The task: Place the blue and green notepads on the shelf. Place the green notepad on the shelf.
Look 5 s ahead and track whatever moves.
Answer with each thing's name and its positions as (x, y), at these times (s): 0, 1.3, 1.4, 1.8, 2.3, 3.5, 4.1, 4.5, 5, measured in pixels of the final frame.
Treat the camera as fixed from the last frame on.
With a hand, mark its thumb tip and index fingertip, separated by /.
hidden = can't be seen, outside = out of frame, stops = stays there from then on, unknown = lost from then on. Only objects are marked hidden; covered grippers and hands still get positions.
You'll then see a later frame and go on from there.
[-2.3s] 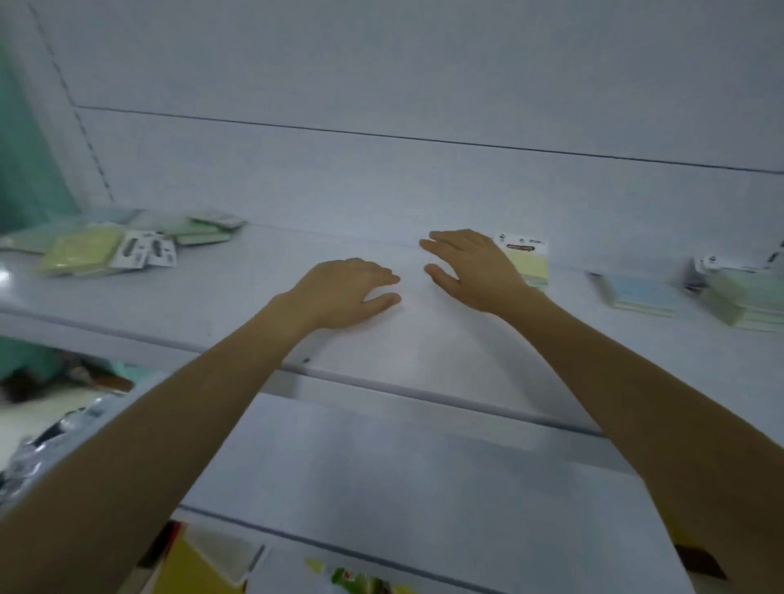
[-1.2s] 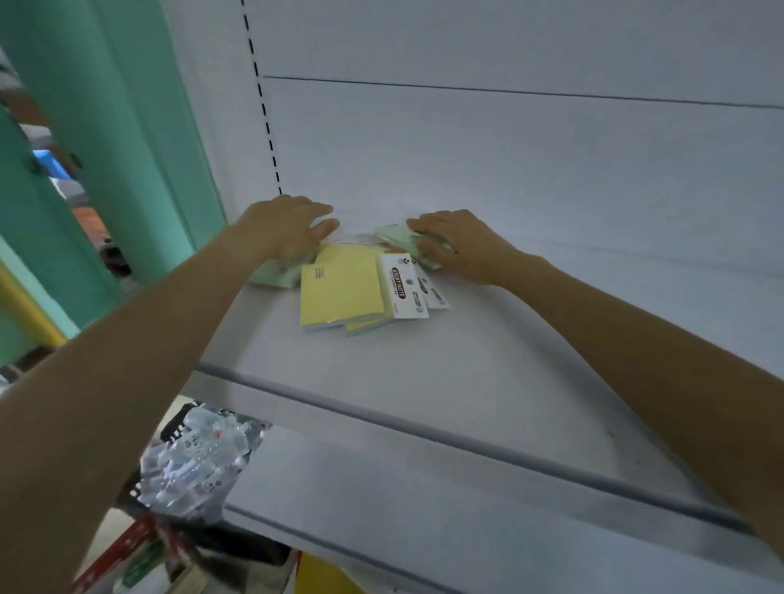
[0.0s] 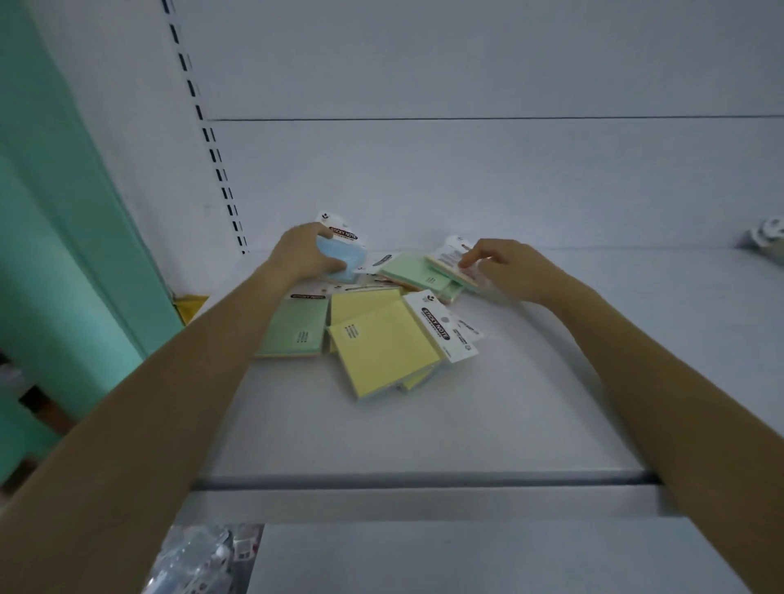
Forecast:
blue notepad: (341, 255) (628, 216) (713, 230) outside outside outside stops
green notepad: (456, 263) outside outside outside outside outside stops
left hand: (343, 263)/(328, 231) (618, 212)/(609, 179) (709, 224)/(693, 191) outside outside outside outside outside (576, 327)/(534, 297)
right hand: (480, 265)/(462, 268) outside outside outside outside outside outside outside (577, 300)/(539, 273)

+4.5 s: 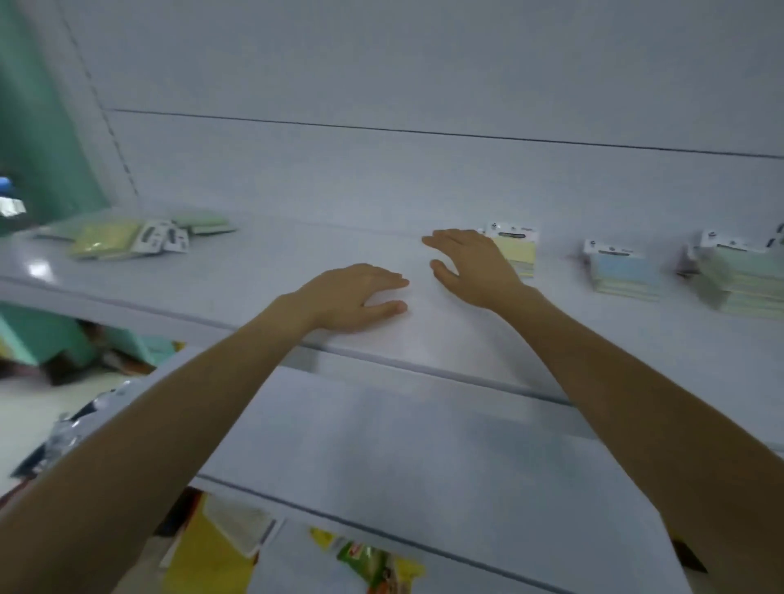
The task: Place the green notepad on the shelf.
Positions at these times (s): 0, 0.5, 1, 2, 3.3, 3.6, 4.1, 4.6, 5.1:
green notepad: (196, 220) (196, 220) (196, 220) (211, 207) (364, 220) (490, 252) (636, 235) (652, 221) (681, 227)
green notepad: (213, 229) (213, 229) (213, 229) (235, 231) (436, 256) (573, 309) (748, 286) (754, 244) (744, 254)
left hand: (406, 301)/(412, 277) (168, 233)/(180, 221) (167, 203)/(167, 193) (192, 206)/(201, 193) (341, 213)/(358, 197) (462, 243)/(479, 224) (605, 229)/(618, 209) (626, 216)/(629, 196) (656, 223)/(653, 203)
right hand: (433, 262)/(426, 241) (221, 232)/(217, 215) (188, 215)/(209, 204) (232, 227)/(234, 214) (444, 271)/(453, 240) (598, 334)/(602, 295) outside outside outside/(777, 250)

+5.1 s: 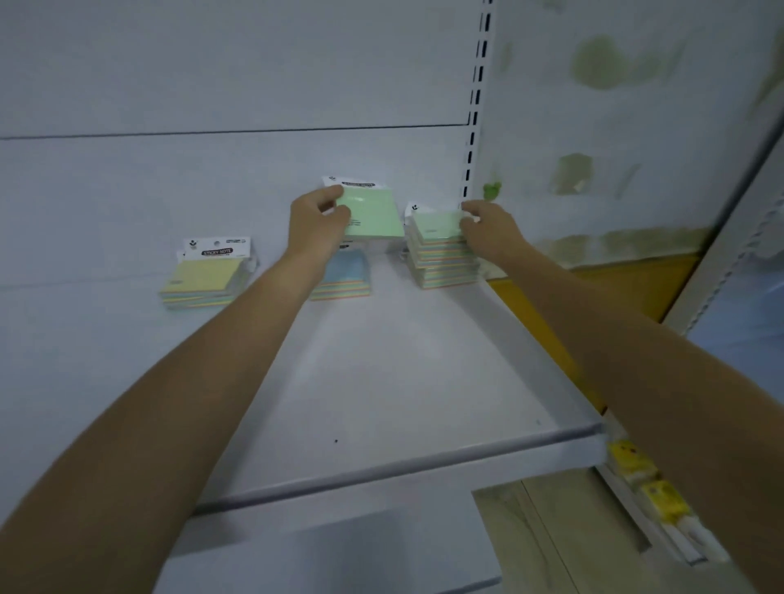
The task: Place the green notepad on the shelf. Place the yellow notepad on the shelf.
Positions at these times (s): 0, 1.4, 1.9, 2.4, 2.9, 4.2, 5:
green notepad: (369, 211) (445, 218) stops
left hand: (341, 211)/(340, 189) (362, 251)/(353, 227) (4, 354)/(25, 308) outside outside outside outside
right hand: (464, 218)/(462, 214) (447, 310)/(473, 276) (113, 409)/(147, 357) outside outside outside outside

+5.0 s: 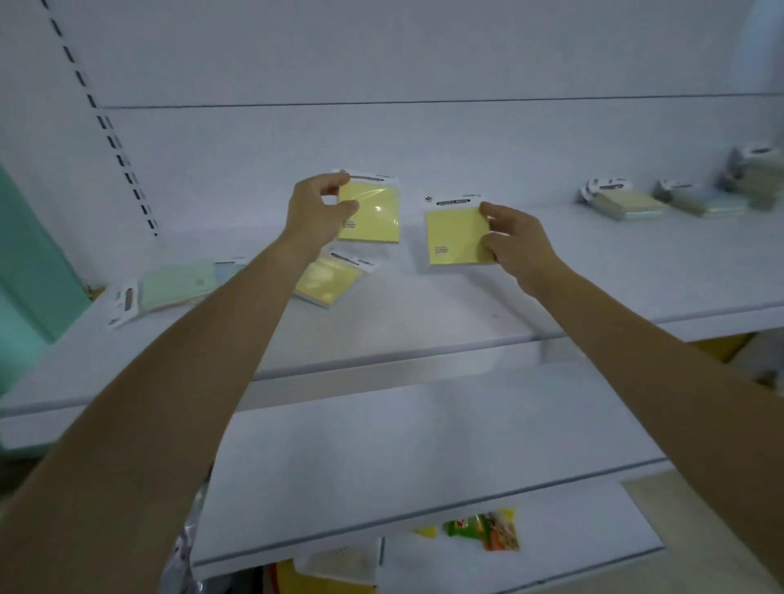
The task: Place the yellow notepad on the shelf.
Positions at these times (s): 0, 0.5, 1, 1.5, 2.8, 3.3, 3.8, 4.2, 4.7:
yellow notepad: (458, 234) (703, 242) (718, 214) (638, 186) hidden hidden hidden hidden hidden
yellow notepad: (370, 212) (596, 220) (614, 193) (588, 181) (633, 190) stops
yellow notepad: (327, 279) (327, 279) (327, 279) (327, 279) (327, 279) (327, 279) (327, 279) (327, 279) (312, 271)
left hand: (355, 204)/(346, 177) (585, 214)/(567, 190) (605, 191)/(587, 170) (583, 175)/(563, 158) (646, 199)/(620, 181) (644, 202)/(612, 189) (539, 225)/(501, 198) (336, 255)/(312, 225) (231, 259)/(214, 240)
right hand: (491, 242)/(481, 209) (743, 247)/(726, 217) (753, 217)/(735, 194) (666, 183)/(649, 170) (660, 230)/(654, 223) (672, 217)/(669, 189) (585, 260)/(563, 213) (421, 291)/(401, 250) (318, 286)/(302, 260)

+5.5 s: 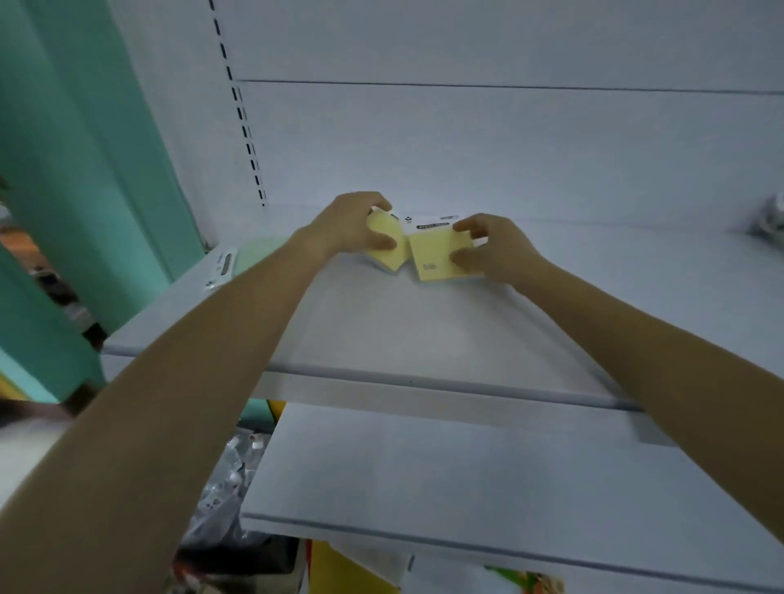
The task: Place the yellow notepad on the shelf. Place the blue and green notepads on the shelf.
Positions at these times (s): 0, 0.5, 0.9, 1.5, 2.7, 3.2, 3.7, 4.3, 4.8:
yellow notepad: (442, 252) (515, 261) (759, 258) outside hidden hidden hidden hidden hidden
yellow notepad: (388, 240) (437, 233) (642, 227) (766, 213) outside outside outside stops
left hand: (394, 241)/(390, 205) (415, 218)/(427, 200) (629, 223)/(622, 194) (765, 213)/(742, 194) outside outside outside (476, 245)/(444, 211) (315, 260)/(274, 257)
right hand: (452, 254)/(452, 226) (549, 262)/(534, 233) outside outside outside outside outside (549, 322)/(532, 257) (351, 255)/(348, 218)

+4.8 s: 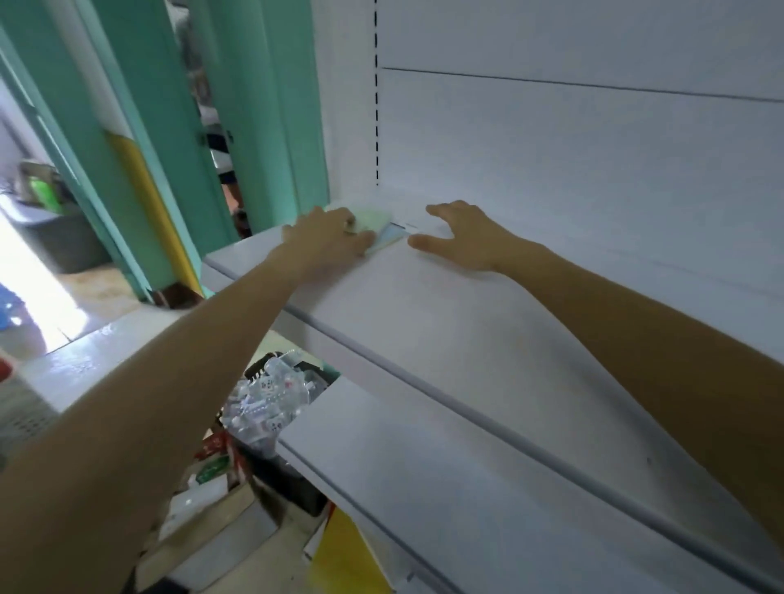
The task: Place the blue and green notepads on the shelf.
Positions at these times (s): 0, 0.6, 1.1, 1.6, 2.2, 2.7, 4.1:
green notepad: (369, 222) (401, 215) (420, 229) (554, 268) outside hidden hidden
blue notepad: (388, 236) (366, 238) (376, 233) (481, 234) outside outside outside
left hand: (377, 238)/(351, 227) (384, 230)/(363, 199) (380, 233)/(393, 200) (463, 224)/(481, 198) outside outside unknown
right hand: (409, 241)/(427, 208) (401, 228)/(418, 212) (442, 240)/(465, 222) (606, 269)/(622, 243) outside unknown

